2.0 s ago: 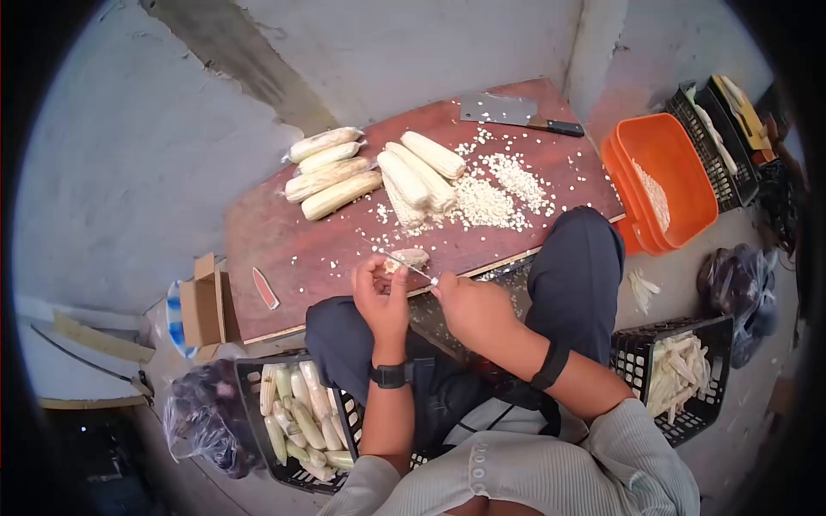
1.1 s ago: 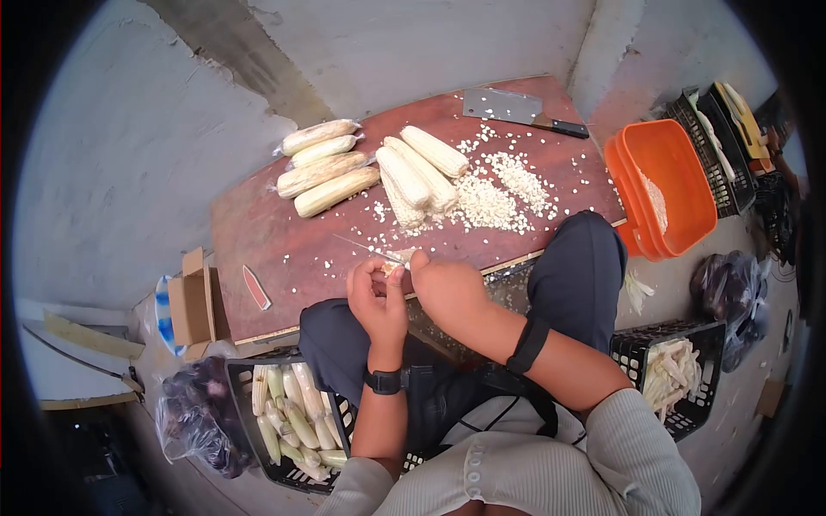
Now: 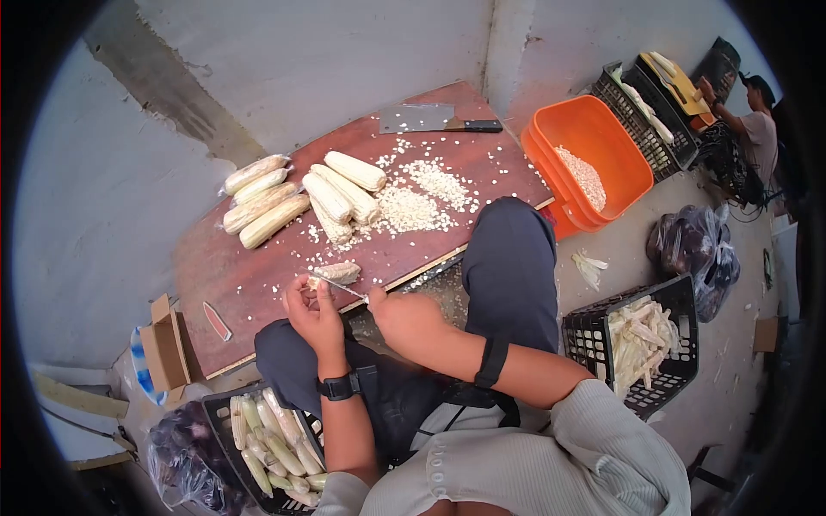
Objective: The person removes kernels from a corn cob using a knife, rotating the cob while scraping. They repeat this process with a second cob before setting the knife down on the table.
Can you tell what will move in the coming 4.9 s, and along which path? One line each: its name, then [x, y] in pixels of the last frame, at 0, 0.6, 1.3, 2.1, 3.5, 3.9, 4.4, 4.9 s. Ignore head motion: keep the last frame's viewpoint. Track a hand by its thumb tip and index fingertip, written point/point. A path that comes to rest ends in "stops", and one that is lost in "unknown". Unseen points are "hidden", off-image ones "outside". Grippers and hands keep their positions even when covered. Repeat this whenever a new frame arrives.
small kitchen knife: [348, 290] [333, 268] [329, 248] [355, 282] [335, 254] [347, 278] [350, 285] [333, 264]
left hand: [320, 282]/[307, 277] [329, 275]/[316, 270] [336, 269]/[323, 266] [326, 273]/[312, 270] [335, 272]/[317, 265] [322, 277]/[307, 273] [317, 270]/[309, 273] [331, 267]/[319, 266]
right hand: [380, 312]/[386, 305] [362, 297]/[365, 284] [348, 275]/[360, 277] [388, 302]/[393, 295] [352, 274]/[362, 274] [365, 295]/[377, 290] [371, 305]/[378, 299] [353, 280]/[359, 276]

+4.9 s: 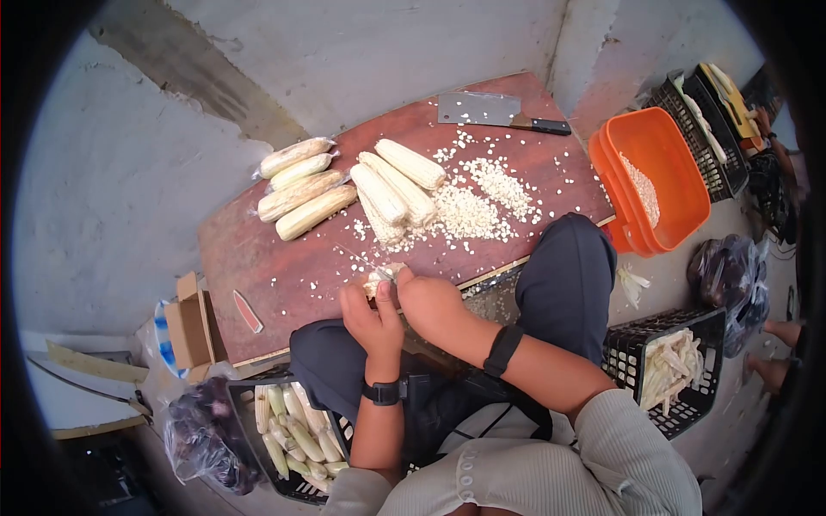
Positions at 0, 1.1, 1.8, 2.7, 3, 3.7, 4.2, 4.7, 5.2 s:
small kitchen knife: [383, 273] [401, 299] [376, 275] [401, 296] [401, 295] [380, 276] [384, 264] [416, 281] [412, 291]
partly stripped corn cob: [383, 277] [378, 289] [372, 284] [375, 288] [376, 289] [371, 281] [375, 284] [376, 294] [378, 286]
left hand: [383, 283]/[368, 279] [371, 289]/[356, 287] [371, 285]/[360, 284] [365, 288]/[357, 287] [371, 285]/[366, 290] [374, 278]/[369, 286] [379, 280]/[372, 286] [374, 289]/[370, 296] [382, 281]/[381, 289]
right hand: [404, 293]/[411, 289] [433, 321]/[437, 317] [393, 291]/[402, 287] [425, 315]/[430, 309] [427, 314]/[433, 310] [401, 291]/[407, 290] [405, 286]/[412, 279] [434, 302]/[438, 296] [437, 309]/[441, 305]

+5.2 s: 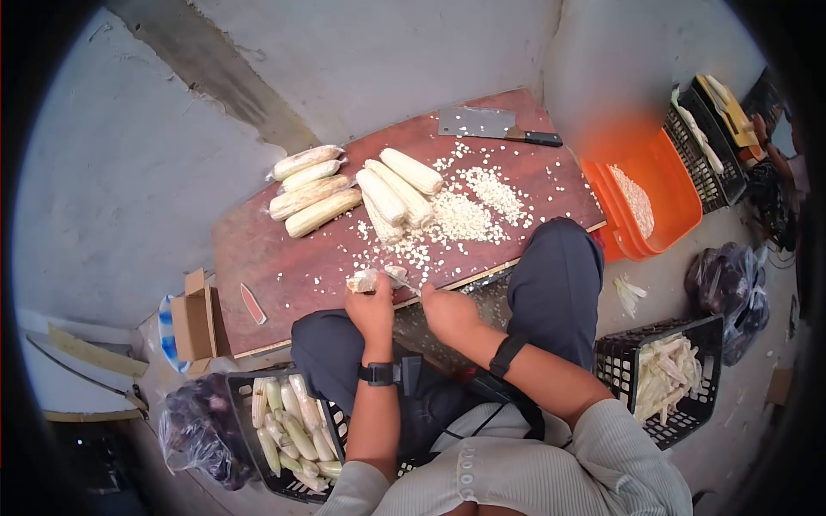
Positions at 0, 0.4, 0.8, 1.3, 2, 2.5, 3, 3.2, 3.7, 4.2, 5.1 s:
small kitchen knife: [408, 285] [390, 272] [393, 267] [421, 261] [412, 285] [393, 268] [404, 253] [411, 274] [414, 284] [393, 270] [420, 286]
right hand: [431, 302]/[434, 300] [411, 288]/[416, 284] [411, 284]/[414, 278] [429, 285]/[435, 281] [436, 306]/[438, 301] [409, 285]/[413, 282] [421, 276]/[430, 274] [428, 293]/[437, 289] [436, 307]/[439, 303] [409, 287]/[414, 282] [443, 312]/[446, 303]

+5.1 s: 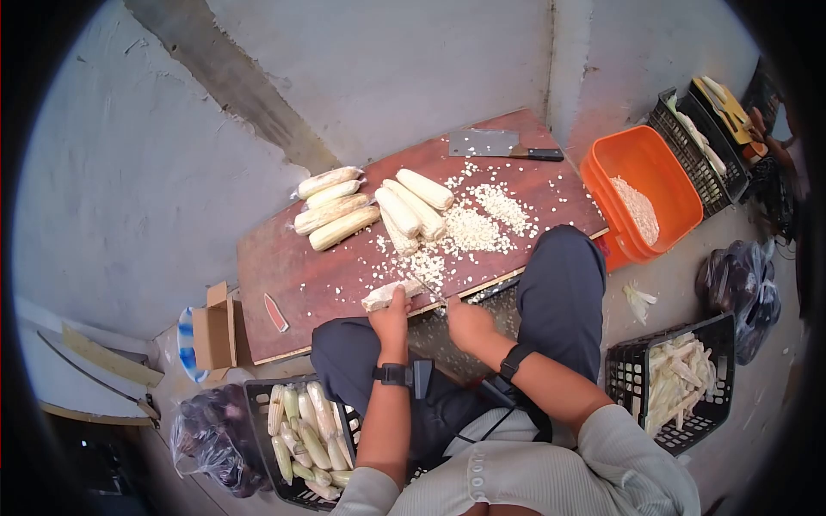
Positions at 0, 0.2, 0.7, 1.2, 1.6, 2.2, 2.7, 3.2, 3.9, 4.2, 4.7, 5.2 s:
small kitchen knife: [434, 293] [433, 293] [429, 278] [441, 273] [439, 256] [415, 268] [416, 265] [418, 286] [432, 301] [436, 299] [415, 286] [412, 282]
partly stripped corn cob: [392, 294] [391, 292] [379, 293] [371, 293] [383, 290] [408, 301] [404, 294] [401, 292] [412, 294] [417, 294] [416, 293] [409, 296]
left hand: [399, 288]/[397, 289] [398, 286]/[398, 287] [383, 286]/[380, 282] [375, 285]/[369, 280] [398, 286]/[380, 276] [409, 301]/[388, 275] [393, 293]/[380, 275] [407, 294]/[380, 290] [416, 298]/[400, 292] [421, 299]/[409, 295] [421, 297]/[407, 295] [412, 300]/[398, 300]
right hand: [455, 317]/[458, 309] [452, 312]/[454, 307] [442, 300]/[453, 298] [459, 291]/[471, 293] [436, 284]/[442, 284] [404, 314]/[415, 296] [428, 315]/[430, 290] [442, 305]/[448, 296] [459, 321]/[462, 317] [461, 318]/[464, 316] [438, 301]/[443, 300] [432, 299]/[441, 296]

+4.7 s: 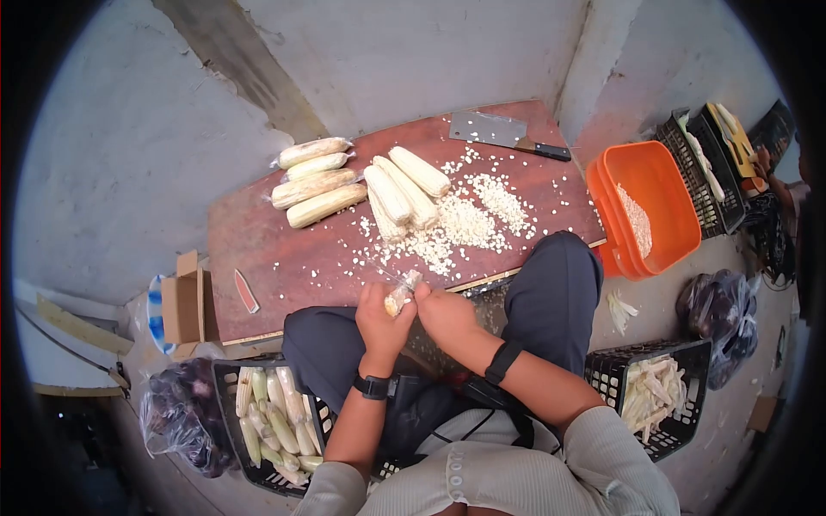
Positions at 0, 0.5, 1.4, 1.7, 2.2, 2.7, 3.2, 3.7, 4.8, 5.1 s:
small kitchen knife: [400, 281] [398, 277] [414, 295] [404, 287] [394, 274] [412, 292] [414, 291] [408, 268] [413, 276] [439, 254]
partly stripped corn cob: [403, 292] [394, 294] [389, 289] [388, 286] [388, 291] [385, 291] [384, 289] [396, 285] [380, 287] [381, 279]
left hand: [407, 296]/[393, 293] [397, 298]/[382, 297] [395, 291]/[381, 286] [396, 289]/[381, 283] [394, 294]/[381, 288] [387, 294]/[373, 290] [388, 292]/[374, 288] [400, 295]/[387, 287] [378, 285]/[371, 283] [355, 278]/[364, 279]
right hand: [424, 300]/[429, 299] [419, 298]/[428, 295] [440, 316]/[443, 315] [433, 307]/[436, 307] [415, 292]/[422, 290] [428, 310]/[438, 306] [432, 307]/[443, 306] [429, 288]/[431, 284] [434, 294]/[447, 299] [450, 281]/[464, 287]

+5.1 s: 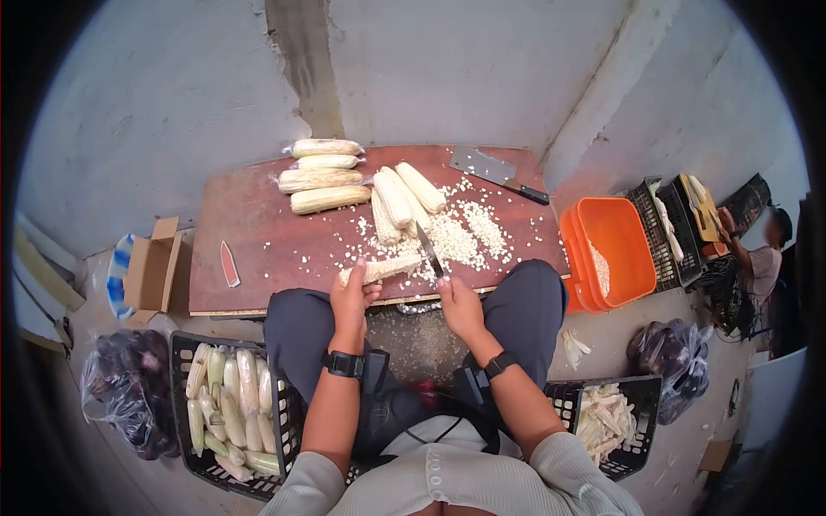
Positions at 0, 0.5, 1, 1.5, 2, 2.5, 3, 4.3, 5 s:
small kitchen knife: [432, 258] [466, 259] [656, 380] [620, 298] [409, 184] [424, 199] [425, 247] [421, 286] [431, 259]
partly stripped corn cob: [381, 268] [410, 288] [649, 340] hidden hidden hidden hidden hidden hidden
husked white corn cob: [392, 199] [392, 199] [392, 199] [392, 199] [392, 198] [396, 213] [392, 258] [361, 281] [370, 269]
left hand: [359, 261]/[363, 267] [366, 271]/[380, 281] [379, 281]/[382, 286] [396, 281]/[393, 283] [390, 269]/[388, 272] [395, 259]/[389, 259] [392, 264]/[372, 242] [330, 252]/[360, 251] [368, 253]/[362, 246]
right hand: [439, 282]/[448, 291] [452, 284]/[453, 287] [651, 362]/[637, 359] [595, 302]/[593, 308] [389, 222]/[415, 208] [414, 222]/[419, 227] [413, 279]/[416, 274] [447, 296]/[448, 291] [447, 283]/[451, 276]

